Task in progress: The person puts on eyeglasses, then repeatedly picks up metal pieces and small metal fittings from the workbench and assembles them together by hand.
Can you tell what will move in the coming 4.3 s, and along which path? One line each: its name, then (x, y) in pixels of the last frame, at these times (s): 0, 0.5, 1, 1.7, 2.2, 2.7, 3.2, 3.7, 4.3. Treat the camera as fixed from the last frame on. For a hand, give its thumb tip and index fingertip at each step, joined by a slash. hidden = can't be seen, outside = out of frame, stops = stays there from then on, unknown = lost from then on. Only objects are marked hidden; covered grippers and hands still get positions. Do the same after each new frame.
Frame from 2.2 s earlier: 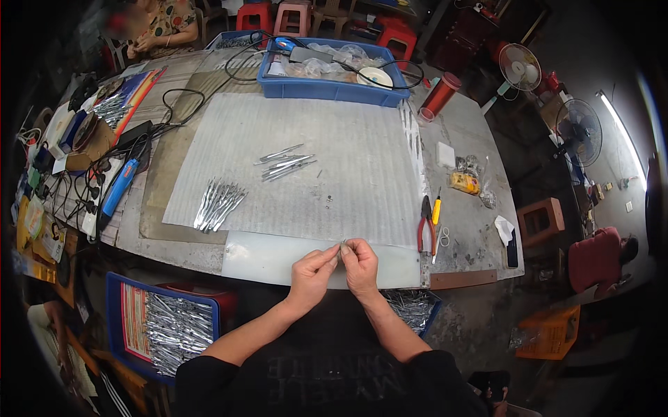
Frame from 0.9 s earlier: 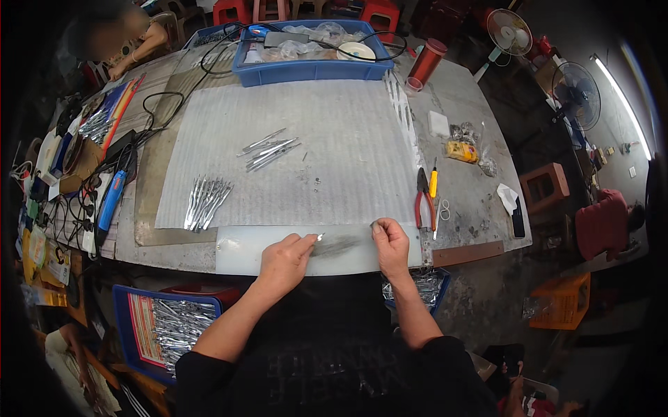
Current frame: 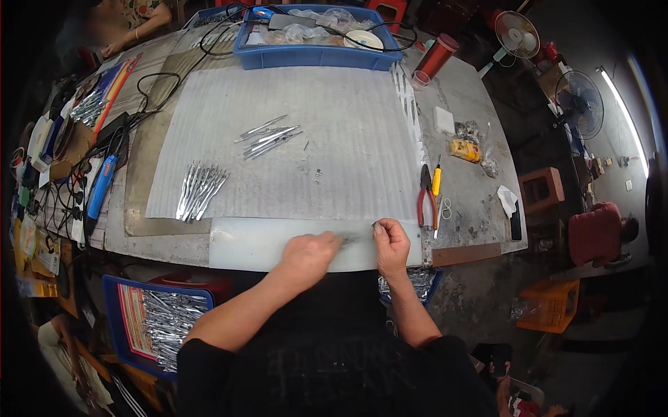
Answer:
slim silver metal piece: (343, 241) (343, 242) (314, 249) (321, 244) (293, 237) (195, 175) hidden hidden hidden
slim silver metal piece: hidden hidden hidden hidden hidden hidden hidden (265, 144) (299, 195)
left hand: (326, 249)/(339, 240) (321, 253)/(335, 245) (293, 258)/(307, 250) (302, 256)/(317, 246) (277, 249)/(286, 237) (196, 188)/(196, 179) (223, 170)/(224, 162) (268, 155)/(263, 153) (278, 213)/(277, 211)

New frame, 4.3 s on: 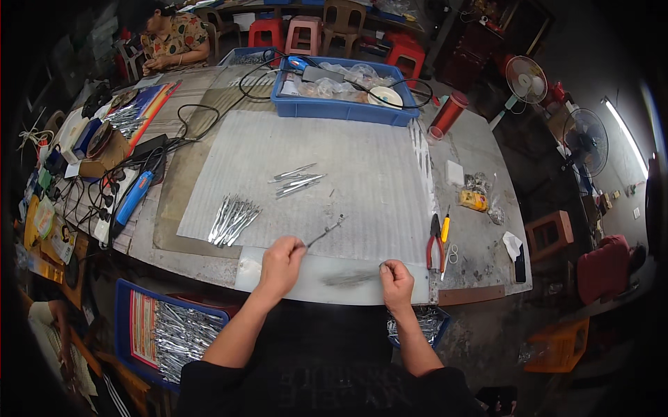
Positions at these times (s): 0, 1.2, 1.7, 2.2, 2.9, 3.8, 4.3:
slim silver metal piece: (323, 235) (324, 252) (324, 254) (325, 254) (325, 252) (329, 256) (332, 260)
small dark metal fitting: (382, 265) (344, 221) hidden hidden hidden (338, 253) (338, 258)
left hand: (302, 248)/(301, 246) (319, 260)/(319, 255) (320, 261)/(320, 255) (321, 262)/(320, 256) (321, 260)/(320, 254) (328, 265)/(327, 257) (331, 269)/(327, 260)
right hand: (383, 265)/(383, 265) (348, 224)/(348, 221) (341, 218)/(344, 219) (341, 218)/(345, 218) (343, 216)/(343, 215) (340, 257)/(340, 258) (341, 261)/(341, 260)

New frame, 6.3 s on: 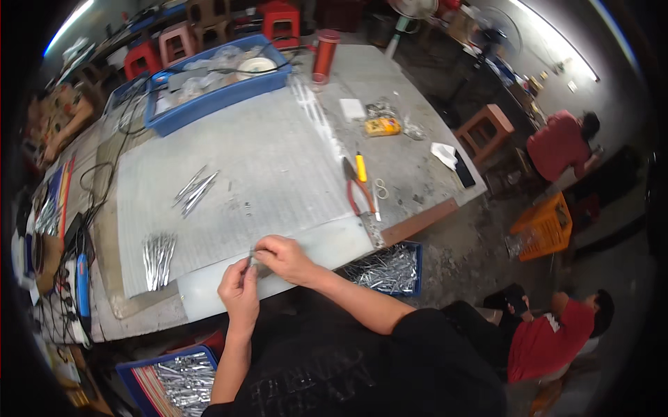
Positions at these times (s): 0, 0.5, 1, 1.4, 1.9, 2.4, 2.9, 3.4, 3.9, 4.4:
slim silver metal piece: (252, 260) (246, 249) (248, 249) (249, 248) (250, 248) (248, 249) (246, 247) (255, 249) (260, 252) (261, 252)
small dark metal fitting: (253, 251) (285, 208) (256, 208) (258, 205) (263, 207) (261, 216) (259, 225) (263, 243) stops
left hand: (250, 267)/(247, 259) (248, 258)/(244, 252) (251, 259)/(247, 253) (251, 258)/(248, 253) (253, 259)/(249, 252) (251, 258)/(248, 252) (249, 258)/(247, 250) (254, 261)/(250, 247) stops
right hand: (257, 253)/(258, 250) (288, 210)/(287, 207) (259, 211)/(260, 209) (263, 209)/(264, 207) (266, 209)/(266, 207) (267, 210)/(267, 210) (261, 227)/(262, 227) (265, 245)/(262, 244) stops

